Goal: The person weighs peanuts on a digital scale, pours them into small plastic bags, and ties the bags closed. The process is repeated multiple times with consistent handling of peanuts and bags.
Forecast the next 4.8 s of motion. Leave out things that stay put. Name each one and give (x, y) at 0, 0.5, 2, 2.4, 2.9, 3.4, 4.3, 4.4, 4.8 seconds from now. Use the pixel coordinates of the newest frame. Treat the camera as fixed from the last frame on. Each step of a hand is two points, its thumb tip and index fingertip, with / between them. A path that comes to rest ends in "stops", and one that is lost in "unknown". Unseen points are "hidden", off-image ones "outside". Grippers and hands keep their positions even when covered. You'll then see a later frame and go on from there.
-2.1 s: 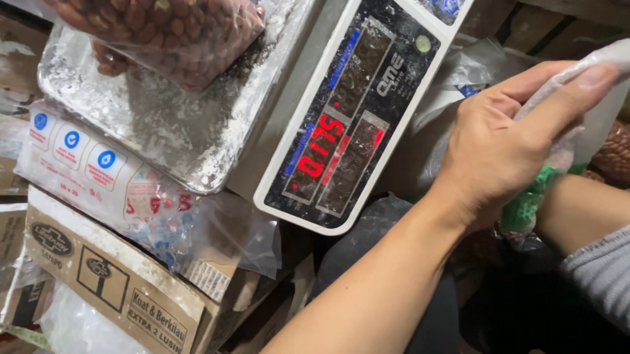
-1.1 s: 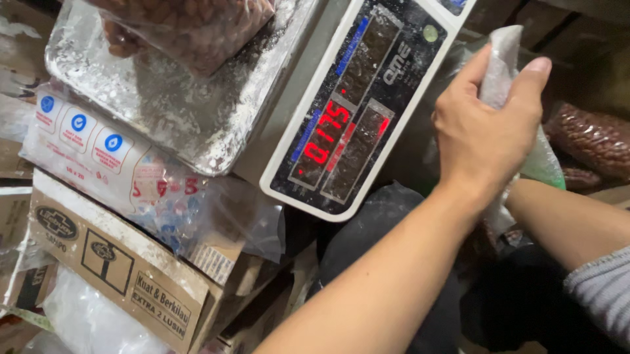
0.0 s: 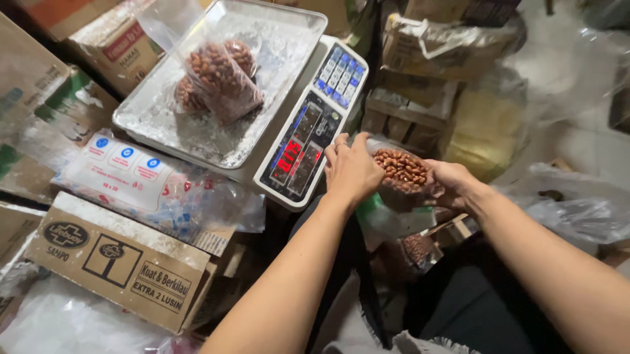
clear plastic scoop with peanuts: (401, 177) (408, 133) outside outside outside outside outside outside outside
open clear bag of peanuts: (217, 75) (217, 75) (217, 71) (215, 70) (206, 71) (217, 75) (204, 82) (197, 82) (212, 82)
left hand: (370, 165)/(362, 137) (355, 81)/(383, 114) (159, 11)/outside (174, 2)/(183, 3) (199, 24)/(189, 11) (193, 30)/(186, 30) (196, 29)/(184, 24) outside/(166, 2) (158, 31)/(170, 28)
right hand: (424, 180)/(409, 163) (451, 141)/(410, 116) outside outside outside outside (301, 2)/outside outside outside

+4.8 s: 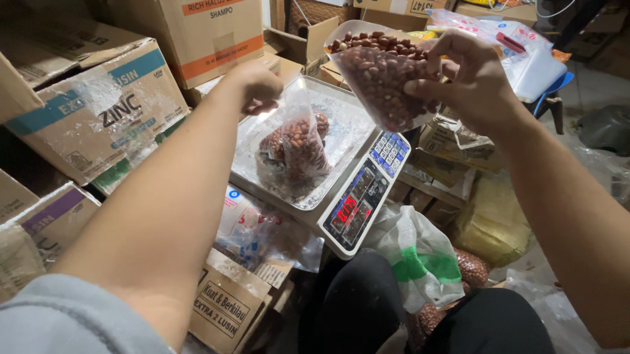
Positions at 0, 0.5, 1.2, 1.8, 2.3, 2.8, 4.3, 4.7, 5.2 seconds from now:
clear plastic scoop with peanuts: (386, 76) (390, 80) (403, 87) (415, 90) (415, 87) (417, 82) (413, 112) (414, 128) (406, 184)
open clear bag of peanuts: (302, 139) (302, 134) (321, 142) (326, 145) (327, 144) (327, 141) (318, 120) (319, 124) (300, 141)
left hand: (277, 97)/(283, 96) (295, 90)/(290, 70) (327, 92)/(336, 91) (338, 101)/(347, 91) (336, 99)/(344, 92) (334, 98)/(342, 92) (311, 69)/(313, 69) (307, 71)/(308, 66) (305, 132)/(312, 145)
right hand: (411, 91)/(436, 71) (416, 96)/(437, 75) (434, 95)/(455, 80) (431, 91)/(441, 63) (434, 86)/(455, 61) (435, 80)/(453, 53) (437, 129)/(459, 120) (436, 146)/(459, 135) (436, 207)/(456, 194)

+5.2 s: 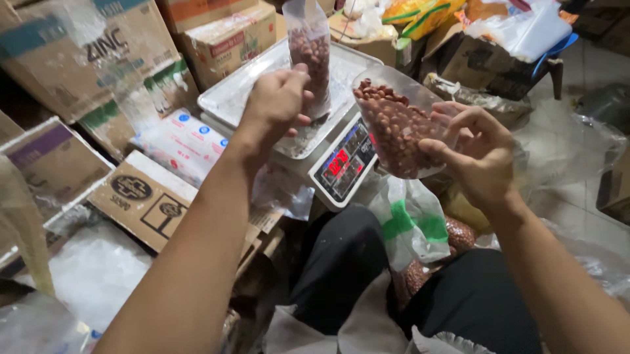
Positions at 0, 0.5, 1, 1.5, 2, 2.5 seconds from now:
clear plastic scoop with peanuts: (399, 123) (346, 136) (244, 150) (185, 208) (185, 205) (166, 195)
open clear bag of peanuts: (309, 59) (309, 59) (309, 59) (309, 59) (309, 59) (297, 69)
left hand: (302, 69)/(309, 86) (285, 86)/(302, 114) (185, 100)/(227, 108) (137, 173)/(172, 170) (143, 151)/(151, 152) (262, 56)/(243, 35)
right hand: (426, 146)/(446, 134) (382, 162)/(401, 150) (270, 182)/(279, 171) (200, 250)/(218, 235) (214, 243)/(217, 223) (290, 9)/(292, 0)

